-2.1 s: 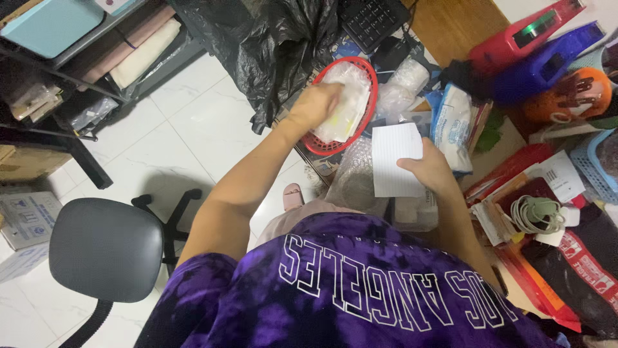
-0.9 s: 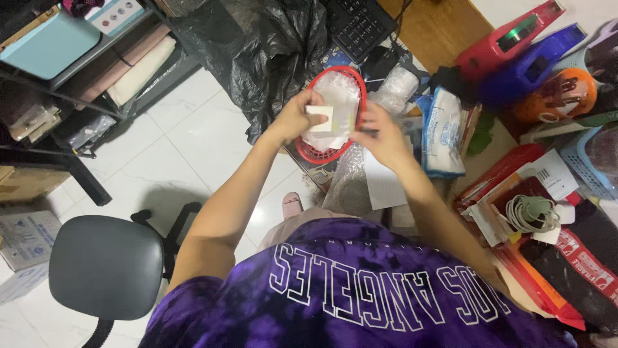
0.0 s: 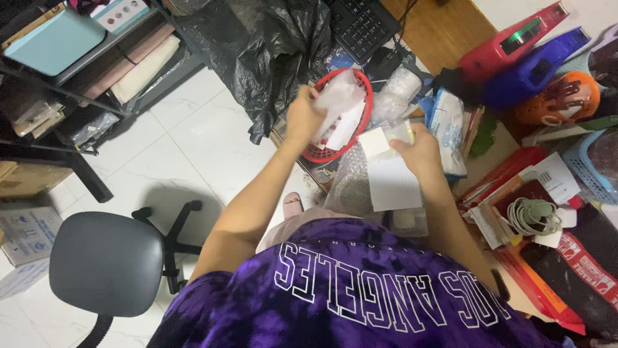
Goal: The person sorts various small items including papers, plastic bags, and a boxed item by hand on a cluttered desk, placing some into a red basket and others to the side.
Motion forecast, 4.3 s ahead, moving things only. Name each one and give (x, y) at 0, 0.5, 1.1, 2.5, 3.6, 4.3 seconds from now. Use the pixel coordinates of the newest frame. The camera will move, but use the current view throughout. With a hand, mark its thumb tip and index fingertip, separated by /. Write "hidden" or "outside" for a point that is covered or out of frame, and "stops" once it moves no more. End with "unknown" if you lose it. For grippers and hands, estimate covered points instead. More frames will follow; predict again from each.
translucent plastic bag with white contents: (338, 99) (304, 78) (368, 97) (357, 92) (403, 152) (401, 146)
left hand: (322, 107)/(315, 94) (294, 92)/(298, 74) (349, 138)/(326, 95) (279, 65)/(283, 62) (361, 163)/(389, 121) (349, 156)/(380, 115)
right hand: (393, 142)/(406, 128) (392, 139)/(407, 116) (378, 109)/(374, 99) (405, 127)/(406, 97) (399, 166)/(386, 160) (399, 134)/(383, 122)

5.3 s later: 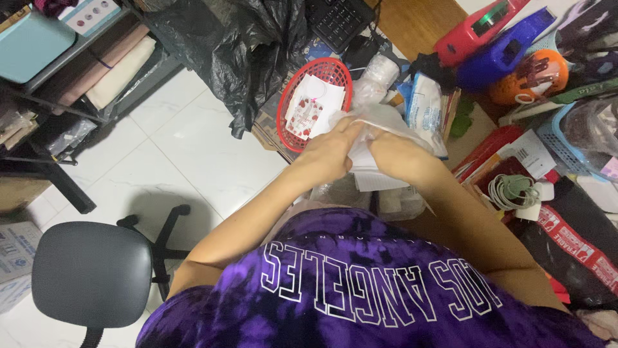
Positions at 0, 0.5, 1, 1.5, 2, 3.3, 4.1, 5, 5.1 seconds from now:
translucent plastic bag with white contents: (380, 133) (374, 139) (370, 132) (367, 127) (364, 124) (424, 84) (430, 108) (421, 112) (422, 112)
left hand: (343, 163)/(360, 118) (345, 168)/(363, 153) (344, 138)/(349, 123) (353, 150)/(359, 132) (354, 140)/(353, 123) (304, 113)/(301, 105) (319, 95)/(313, 82) (305, 65)/(306, 57) (306, 66)/(309, 59)
right hand: (378, 150)/(377, 148) (400, 165)/(398, 130) (399, 111)/(399, 112) (382, 114)/(386, 98) (368, 131)/(370, 123) (432, 88)/(409, 82) (436, 110)/(416, 98) (428, 115)/(403, 107) (429, 114)/(406, 105)

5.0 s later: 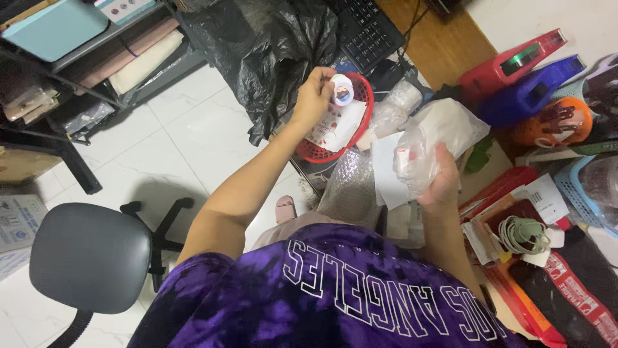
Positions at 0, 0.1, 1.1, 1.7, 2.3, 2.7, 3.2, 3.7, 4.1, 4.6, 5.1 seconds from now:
translucent plastic bag with white contents: (437, 142) (438, 142) (434, 143) (429, 145) (432, 148) (436, 150) (427, 152) (425, 152) stops
small round white sticker: (341, 90) (343, 93) hidden hidden hidden (316, 147) stops
sticker sheet with red prints: (325, 126) (325, 126) (328, 117) (334, 119) (334, 129) (334, 129) (333, 127) (338, 120) (342, 123) hidden hidden
white paper slips: (347, 123) (347, 123) (347, 123) (347, 123) (347, 123) (347, 123) (347, 123) (338, 111) (327, 121) (330, 125) (336, 123)
left hand: (331, 83)/(334, 75) (333, 84)/(336, 78) (333, 134)/(338, 123) (338, 121)/(334, 113) (338, 102)/(339, 100) (341, 62)/(337, 59) (321, 114)/(318, 105) (329, 107)/(324, 104) (344, 118)/(340, 108) (360, 144)/(359, 134) (365, 152)/(361, 139)
right hand: (443, 146)/(420, 134) (445, 145)/(423, 134) (439, 146)/(417, 138) (435, 149)/(418, 137) (438, 151)/(420, 140) (441, 153)/(429, 138) (434, 153)/(415, 143) (431, 155)/(412, 146) (429, 154)/(409, 146) stops

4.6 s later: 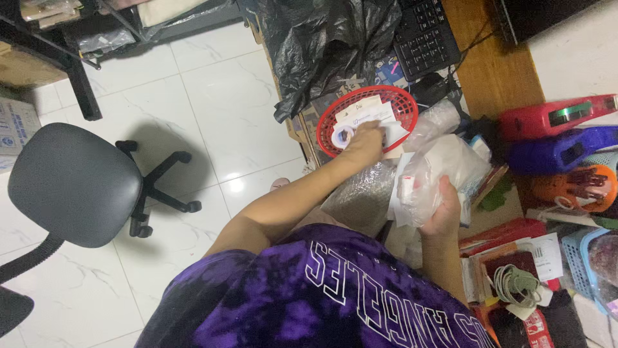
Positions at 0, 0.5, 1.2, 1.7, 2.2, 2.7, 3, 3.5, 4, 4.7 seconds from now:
white lined paper sheets: (398, 191) (398, 191) (398, 191) (398, 191) (398, 191) (398, 191) (398, 191) (398, 191) (398, 191) (449, 187)
translucent plastic bag with white contents: (440, 176) (441, 176) (446, 174) (446, 174) (441, 173) (441, 151) (417, 128) (378, 119) (388, 120) (379, 122)
sticker sheet with red prints: hidden hidden (378, 127) (381, 133) (380, 138) (373, 134) (353, 141) hidden hidden hidden
white paper slips: (372, 118) (373, 118) (393, 112) (393, 109) (386, 110) (383, 112) (383, 112) hidden hidden hidden
left hand: (381, 147)/(383, 136) (382, 156)/(382, 142) (371, 125)/(371, 116) (367, 121)/(377, 113) (369, 132)/(373, 124) (355, 144)/(363, 132) (333, 130)/(338, 115) (340, 142)/(337, 122) (368, 143)/(389, 121) (419, 165)/(415, 153)
right hand: (447, 179)/(428, 166) (448, 177)/(428, 164) (452, 177)/(433, 164) (450, 176)/(431, 164) (443, 173)/(426, 161) (433, 159)/(424, 149) (411, 134)/(423, 117) (377, 125)/(385, 117) (419, 141)/(418, 130) (420, 183)/(424, 172)

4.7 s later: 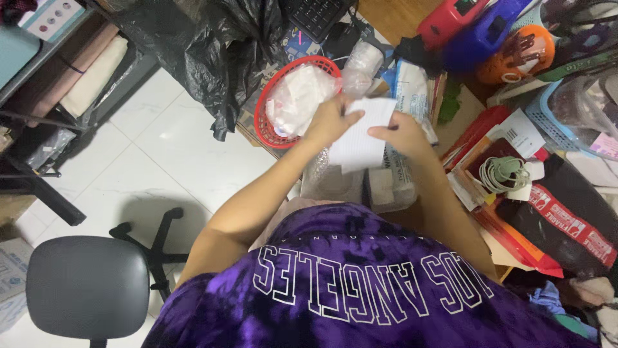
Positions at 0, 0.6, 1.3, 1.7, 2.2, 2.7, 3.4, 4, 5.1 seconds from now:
white lined paper sheets: (362, 134) (372, 102) (367, 103) (381, 120) (373, 134) (366, 126) (355, 102) (328, 84) (129, 56)
translucent plastic bag with white contents: (300, 99) (300, 99) (300, 99) (306, 92) (305, 95) (244, 133) stops
cream paper sheet: hidden hidden hidden hidden hidden hidden (318, 77) (333, 54) (250, 40)
left hand: (361, 116)/(353, 107) (338, 95)/(347, 96) (358, 107)/(344, 86) (313, 114)/(317, 87) (319, 119)/(313, 91) (326, 113)/(338, 98) (304, 104)/(315, 104) (316, 113)/(319, 103) (258, 87)/(263, 79)
right hand: (370, 131)/(372, 119) (428, 96)/(429, 97) (380, 125)/(381, 106) (382, 129)/(386, 117) (383, 131)/(392, 119) (389, 113)/(394, 118) (384, 122)/(394, 105) (358, 102)/(364, 74) (325, 75)/(326, 45)

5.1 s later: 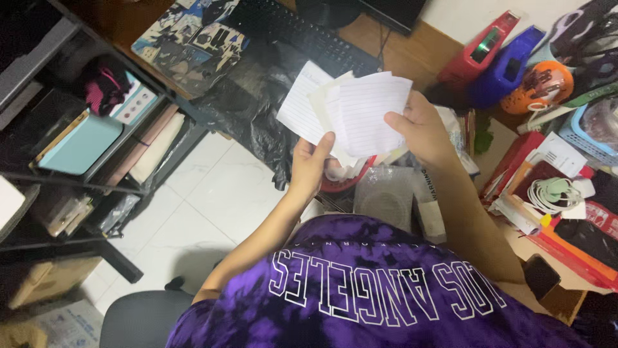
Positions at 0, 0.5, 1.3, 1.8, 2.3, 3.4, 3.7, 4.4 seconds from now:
white lined paper sheets: (352, 112) (349, 132) (354, 123) (369, 113) (343, 141) (427, 79) (355, 122) (293, 138)
translucent plastic bag with white contents: (343, 168) (343, 168) (343, 168) (343, 168) (343, 168) (370, 121) (324, 155) (340, 160)
cream paper sheet: (323, 100) (341, 106) (366, 117) (373, 85) (283, 133) (339, 152) hidden hidden
black plastic bag: (256, 106) (256, 106) (256, 106) (256, 106) (256, 106) (256, 106) (256, 106) (257, 88)
left hand: (331, 135)/(332, 128) (329, 136)/(330, 126) (340, 141)/(312, 99) (342, 121)/(338, 121) (272, 139)/(280, 136) (328, 153)/(320, 147) (290, 150)/(291, 134) (266, 112)/(280, 82)
right hand: (389, 119)/(386, 95) (392, 137)/(395, 139) (399, 140)/(400, 139) (384, 129)/(382, 108) (352, 148)/(356, 133) (414, 104)/(410, 89) (363, 129)/(363, 119) (304, 146)/(292, 123)

